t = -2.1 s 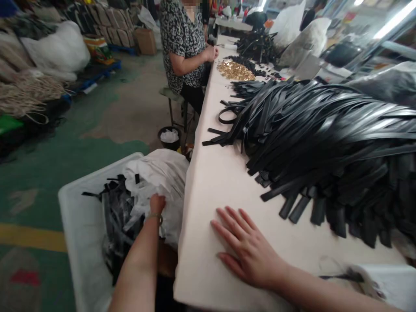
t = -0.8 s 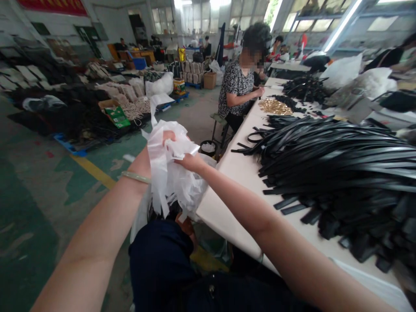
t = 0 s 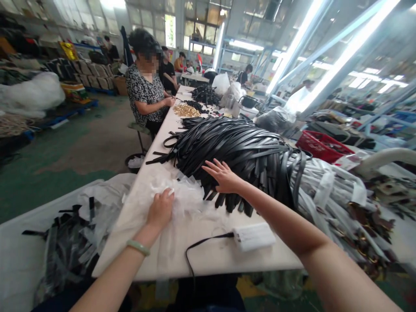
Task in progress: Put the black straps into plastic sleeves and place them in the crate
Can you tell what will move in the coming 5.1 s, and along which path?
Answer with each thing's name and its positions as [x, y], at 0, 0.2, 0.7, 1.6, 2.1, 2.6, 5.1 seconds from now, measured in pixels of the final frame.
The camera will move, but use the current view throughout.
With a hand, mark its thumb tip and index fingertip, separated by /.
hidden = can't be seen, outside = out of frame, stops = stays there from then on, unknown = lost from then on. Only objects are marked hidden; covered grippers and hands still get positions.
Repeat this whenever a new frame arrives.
bunch of translucent plastic sleeves: [173, 196] [173, 194] [171, 211] [201, 181] [209, 210] [199, 218] hidden
left hand: [170, 200]/[176, 195] [167, 203]/[172, 199] [151, 224]/[160, 217] [190, 180]/[192, 177] [216, 172]/[215, 168] [183, 215]/[186, 208] [53, 307]/outside
right hand: [214, 189]/[200, 171] [215, 179]/[197, 172] [199, 170]/[184, 164] [201, 147]/[192, 140] [183, 184]/[173, 180] [186, 206]/[174, 187] [175, 219]/[170, 206]

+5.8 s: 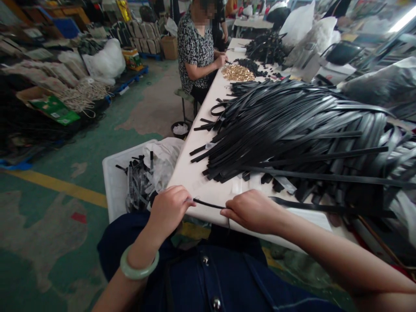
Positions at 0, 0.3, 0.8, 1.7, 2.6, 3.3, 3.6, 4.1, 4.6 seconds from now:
black strap: [218, 206] [218, 206] [214, 200] [217, 198] [218, 193] [208, 195] [188, 201] [183, 205] [191, 204]
translucent plastic sleeve: [191, 202] [195, 206] [199, 205] [167, 205] [169, 199] [187, 214] [173, 209] [181, 211] [180, 227]
left hand: [193, 201]/[189, 203] [196, 207]/[195, 209] [204, 208]/[204, 214] [205, 198]/[210, 203] [206, 191]/[210, 195] [201, 213]/[200, 211] [183, 210]/[176, 216] [180, 217]/[176, 225] [207, 219]/[210, 219]
right hand: [222, 211]/[238, 215] [220, 211]/[240, 210] [225, 199]/[234, 199] [226, 200]/[230, 198] [225, 195]/[229, 195] [247, 164]/[216, 168] [216, 184]/[209, 182] [198, 209]/[206, 210] [208, 212]/[208, 216]

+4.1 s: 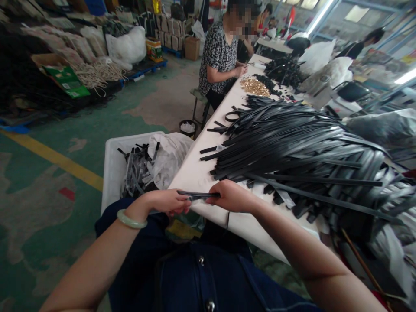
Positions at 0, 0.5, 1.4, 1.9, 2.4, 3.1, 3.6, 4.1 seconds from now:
black strap: [195, 196] [204, 195] [154, 181] [149, 144] hidden hidden hidden hidden
translucent plastic sleeve: [192, 200] [191, 215] [172, 181] [142, 160] hidden hidden hidden hidden
translucent plastic sleeve: hidden hidden hidden hidden hidden [209, 179] [174, 182] [92, 187]
left hand: [192, 206]/[185, 214] [221, 211]/[220, 213] [114, 200]/[113, 204] unknown
right hand: [210, 202]/[216, 204] [220, 206]/[218, 210] [200, 184]/[199, 173] [142, 138]/[142, 150] [218, 169]/[216, 163] [226, 183]/[222, 172] [223, 180]/[220, 173] [223, 180]/[221, 178]

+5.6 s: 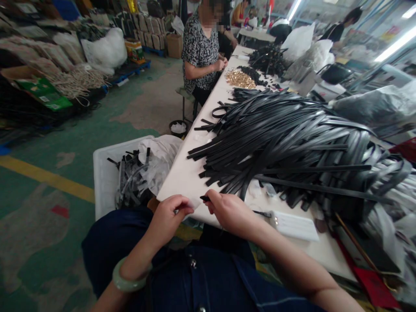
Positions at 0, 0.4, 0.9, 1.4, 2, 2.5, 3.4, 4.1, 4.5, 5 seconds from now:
black strap: [247, 180] [252, 188] [249, 190] [250, 193] [250, 187] [213, 211] [217, 207] [216, 203] [210, 191] [208, 204]
translucent plastic sleeve: [194, 205] [193, 212] [191, 212] [195, 216] [197, 217] [195, 215] [200, 209] [202, 207] [189, 214] [192, 226]
left hand: [192, 209]/[191, 211] [192, 211]/[190, 218] [191, 211]/[188, 219] [193, 213]/[192, 220] [198, 218]/[199, 219] [195, 215]/[199, 218] [205, 210]/[209, 212] [207, 209]/[209, 210] [202, 206]/[203, 204] [211, 224]/[216, 194]
right hand: [208, 205]/[208, 206] [206, 209]/[210, 206] [204, 208]/[207, 208] [202, 217]/[206, 216] [208, 221]/[211, 217] [222, 214]/[229, 217] [226, 207]/[232, 210] [227, 202]/[232, 205] [234, 183]/[218, 192] [229, 176]/[203, 186]

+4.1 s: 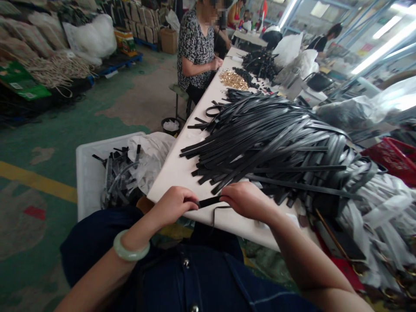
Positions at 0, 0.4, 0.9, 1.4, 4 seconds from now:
black strap: [208, 202] [203, 190] [200, 203] [192, 195] hidden
translucent plastic sleeve: [194, 206] [181, 213] [183, 225] [177, 199] hidden
left hand: [199, 208]/[201, 209] [194, 205]/[195, 203] [203, 222]/[208, 193] [175, 200]/[174, 206] unknown
right hand: [219, 200]/[224, 203] [226, 182]/[210, 190] [222, 174]/[195, 184] [210, 197]/[192, 179] [220, 184]/[216, 180]

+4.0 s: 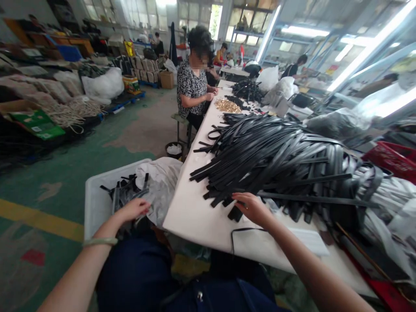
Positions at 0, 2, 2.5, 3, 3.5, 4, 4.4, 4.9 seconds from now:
black strap: hidden [279, 191] [259, 161] [255, 176] [287, 217] [262, 203] [239, 195] [238, 200]
translucent plastic sleeve: hidden [131, 186] [124, 200] [117, 227] [199, 235] [202, 238] [207, 236] [209, 242]
right hand: [236, 204]/[230, 200] [237, 206]/[232, 208] [209, 173]/[207, 170] [216, 187]/[213, 185] [238, 226]/[229, 221] [223, 226]/[213, 221] [232, 201]/[216, 206] [223, 218]/[215, 214]

